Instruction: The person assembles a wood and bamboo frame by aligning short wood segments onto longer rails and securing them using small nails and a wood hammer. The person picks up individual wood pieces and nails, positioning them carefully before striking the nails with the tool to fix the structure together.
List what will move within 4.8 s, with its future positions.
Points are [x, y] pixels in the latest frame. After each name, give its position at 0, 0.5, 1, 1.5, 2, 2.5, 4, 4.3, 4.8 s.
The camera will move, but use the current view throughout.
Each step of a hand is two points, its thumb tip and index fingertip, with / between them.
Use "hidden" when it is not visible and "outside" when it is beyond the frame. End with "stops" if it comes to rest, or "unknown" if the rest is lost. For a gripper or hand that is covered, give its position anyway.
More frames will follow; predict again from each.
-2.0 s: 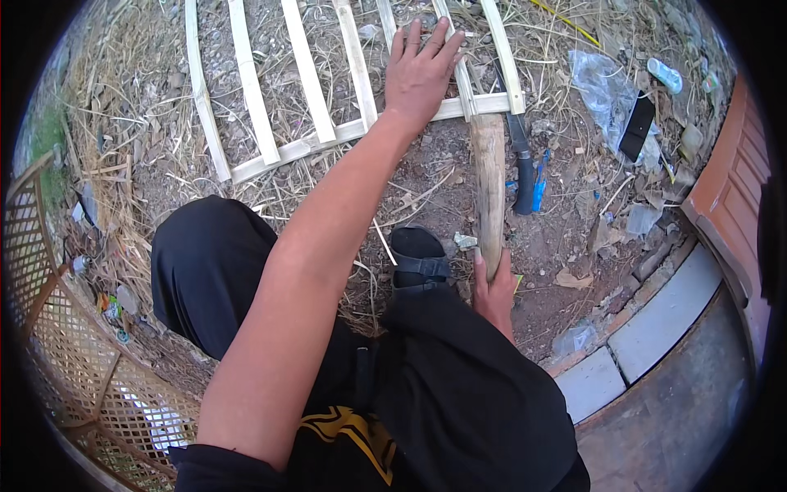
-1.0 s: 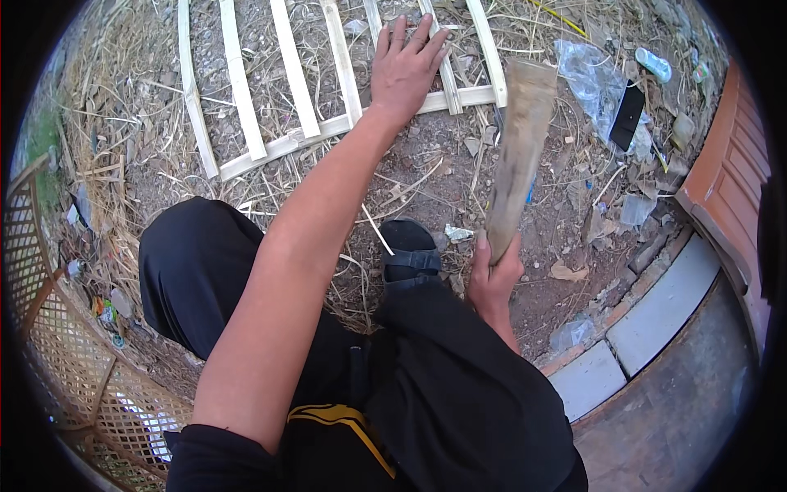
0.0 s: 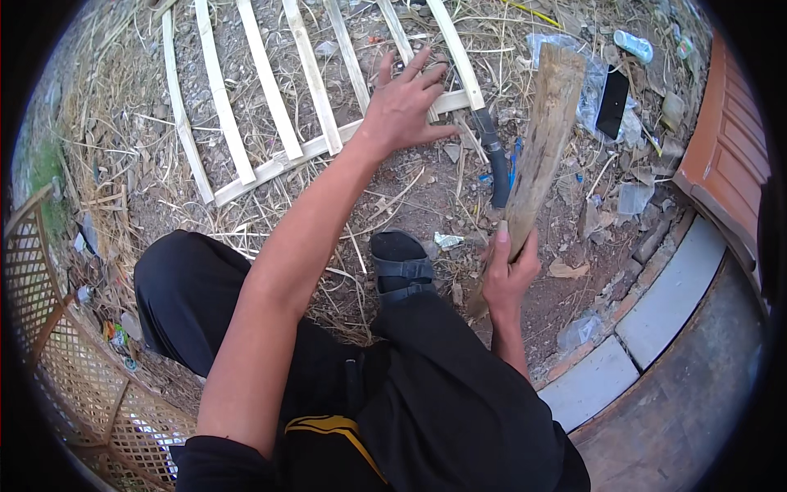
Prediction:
thick wooden club hammer: [531, 178] [520, 182] [496, 179] [504, 176] [533, 163] [551, 181] [478, 186] [507, 176] [454, 184]
slatted bamboo frame: [307, 55] [298, 47] [292, 34] [297, 43] [297, 51] [304, 50] [295, 45] stops
left hand: [454, 117]/[439, 80] [436, 121]/[430, 94] [430, 111]/[426, 84] [437, 119]/[426, 79] [435, 121]/[416, 74] [441, 119]/[424, 70] [437, 118]/[431, 101] [436, 108]/[434, 87] [392, 65]/[371, 37]
right hand: [501, 226]/[504, 229] [494, 229]/[501, 225] [478, 223]/[485, 226] [473, 234]/[501, 213] [488, 219]/[505, 211] [493, 234]/[506, 221] [471, 226]/[488, 224] [484, 232]/[491, 229] [444, 240]/[457, 239]

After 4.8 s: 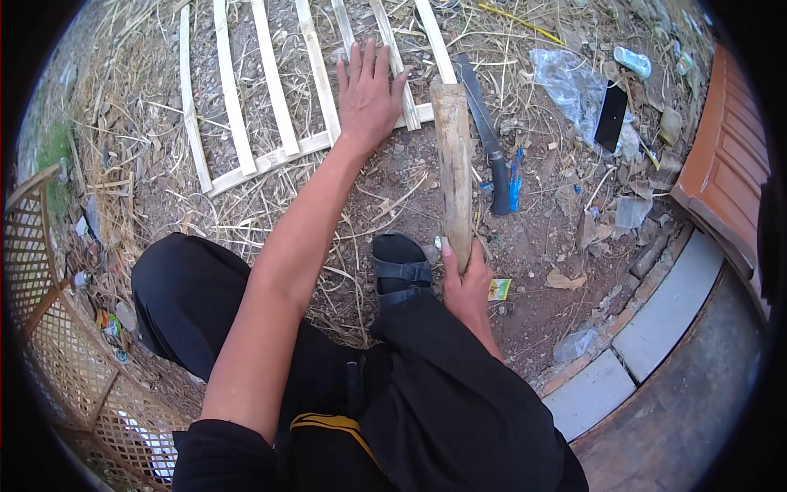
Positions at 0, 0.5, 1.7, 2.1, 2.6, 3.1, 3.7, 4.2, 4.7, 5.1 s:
thick wooden club hammer: [457, 191] [460, 184] [488, 175] [480, 194] [458, 198] [448, 185] [484, 178] [438, 194] [500, 165] [484, 163]
slatted bamboo frame: [314, 52] [319, 60] [319, 62] [316, 55] [308, 49] [304, 50] [302, 49] [298, 53] [297, 55] [291, 58]
left hand: [403, 74]/[385, 46] [411, 65]/[387, 33] [400, 59]/[394, 34] [410, 64]/[393, 34] [396, 68]/[385, 33] [388, 66]/[382, 38] [392, 61]/[395, 39] [383, 61]/[386, 40] [383, 57]/[386, 36] [377, 58]/[381, 36]
right hand: [445, 245]/[458, 246] [446, 239]/[460, 242] [459, 229]/[471, 231] [461, 250]/[465, 255] [445, 256]/[454, 263] [437, 250]/[454, 238] [454, 247]/[471, 238] [430, 259]/[450, 250] [459, 233]/[471, 229] [456, 234]/[470, 230]

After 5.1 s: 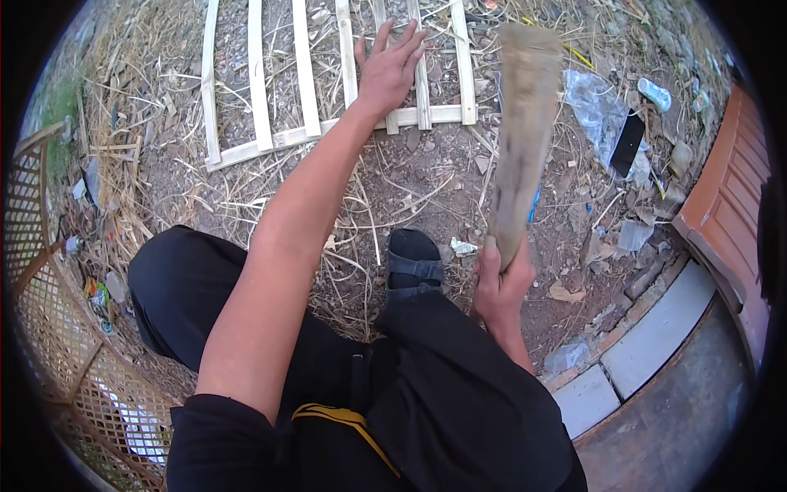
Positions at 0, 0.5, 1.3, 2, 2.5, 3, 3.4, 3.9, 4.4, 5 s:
thick wooden club hammer: [518, 172] [490, 179] [497, 206] [504, 196] [515, 199] [508, 216] [480, 210] [475, 201] [463, 188] [464, 181]
slatted bamboo frame: [346, 34] [349, 35] [368, 40] [366, 46] [377, 27] [377, 27] [375, 6] outside outside hidden
left hand: [421, 52]/[428, 31] [402, 20]/[427, 24] [452, 89]/[447, 58] [438, 90]/[445, 62] [453, 114]/[447, 89] [439, 126]/[435, 92] [411, 131]/[425, 95] [358, 105]/[399, 74] unknown
right hand: [483, 237]/[494, 235] [472, 249]/[490, 249] [488, 234]/[496, 238] [489, 233]/[495, 238] [499, 227]/[491, 235] [494, 244]/[480, 250] [473, 237]/[463, 244] [468, 231]/[461, 239] [457, 224]/[449, 232] [454, 223]/[449, 225]

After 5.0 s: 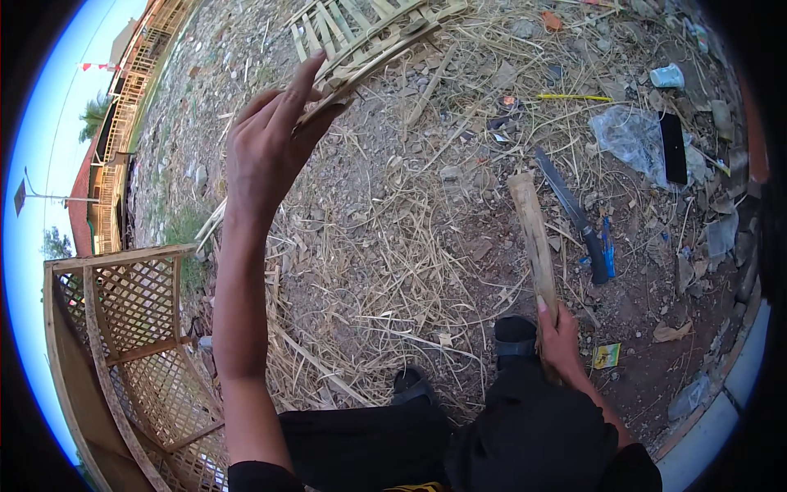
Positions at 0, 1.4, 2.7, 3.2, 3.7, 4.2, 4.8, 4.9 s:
slatted bamboo frame: [363, 61] [208, 163] [323, 201] [318, 209] [347, 185] [336, 201] [334, 204] [358, 182]
left hand: [337, 112]/[332, 53] [97, 194]/[80, 180] [426, 249]/[411, 226] [404, 262]/[388, 230] [302, 274]/[290, 276] [317, 285]/[311, 280] [318, 295]/[302, 285] [322, 295]/[305, 286]
right hand: [540, 303]/[540, 306] [545, 309]/[546, 319] [556, 307]/[555, 318] [555, 297]/[572, 292] [482, 202]/[494, 180] [482, 196]/[492, 190] [481, 206]/[491, 207] [473, 218]/[481, 223]

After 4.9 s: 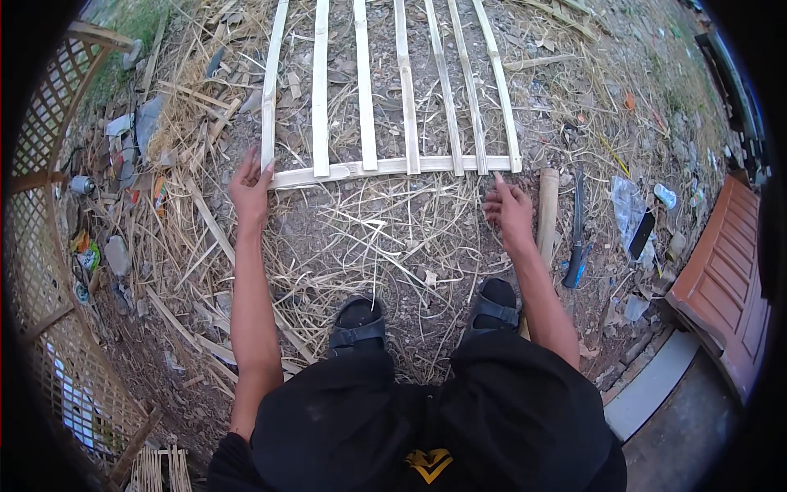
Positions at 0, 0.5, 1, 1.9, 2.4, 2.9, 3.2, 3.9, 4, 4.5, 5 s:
left hand: [270, 164]/[251, 144] [273, 174]/[273, 177] [275, 185]/[272, 180] [415, 201]/[423, 178] [432, 188]/[460, 150] [439, 192]/[453, 148] [431, 183]/[448, 147] [422, 178]/[441, 150] [424, 179]/[442, 151] [430, 176]/[447, 148] [457, 185]/[460, 150]
right hand: [502, 176]/[497, 183] [477, 172]/[468, 180] [463, 166]/[457, 171] [460, 164]/[457, 171] [454, 165]/[452, 170] [567, 220]/[575, 215] [591, 238]/[594, 237] [617, 217]/[619, 220] [618, 216]/[620, 220] [638, 216]/[637, 220] [485, 169]/[490, 168]

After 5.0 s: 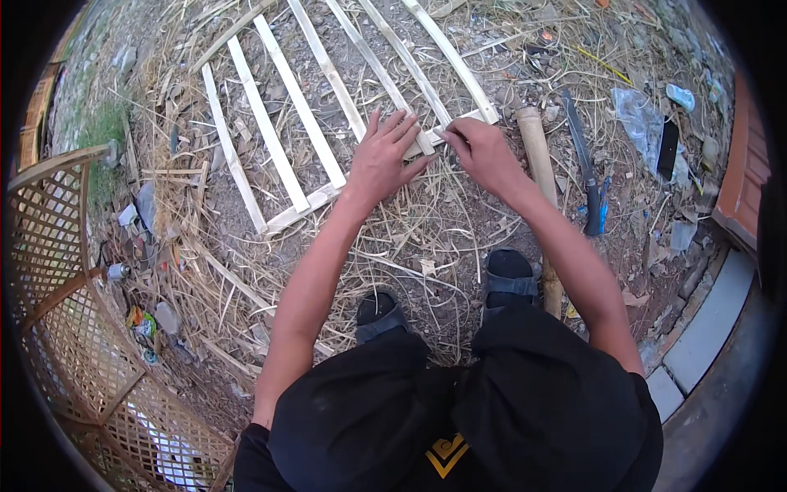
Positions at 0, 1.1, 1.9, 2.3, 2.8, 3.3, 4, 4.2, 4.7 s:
small nail: [438, 132] [427, 134] [415, 135] stops
left hand: [428, 161]/[418, 125] [428, 163]/[420, 131] [424, 155]/[418, 131] [423, 152]/[419, 131] [421, 150]/[418, 132] [422, 149]/[416, 133] [420, 144]/[421, 133] stops
right hand: [446, 137]/[453, 133] [435, 135]/[442, 136] [422, 136]/[430, 135] [423, 133]/[429, 132] [423, 133]/[431, 135] [421, 133]/[430, 137] [419, 135]/[422, 129] [418, 134]/[420, 127] [537, 208]/[564, 195]

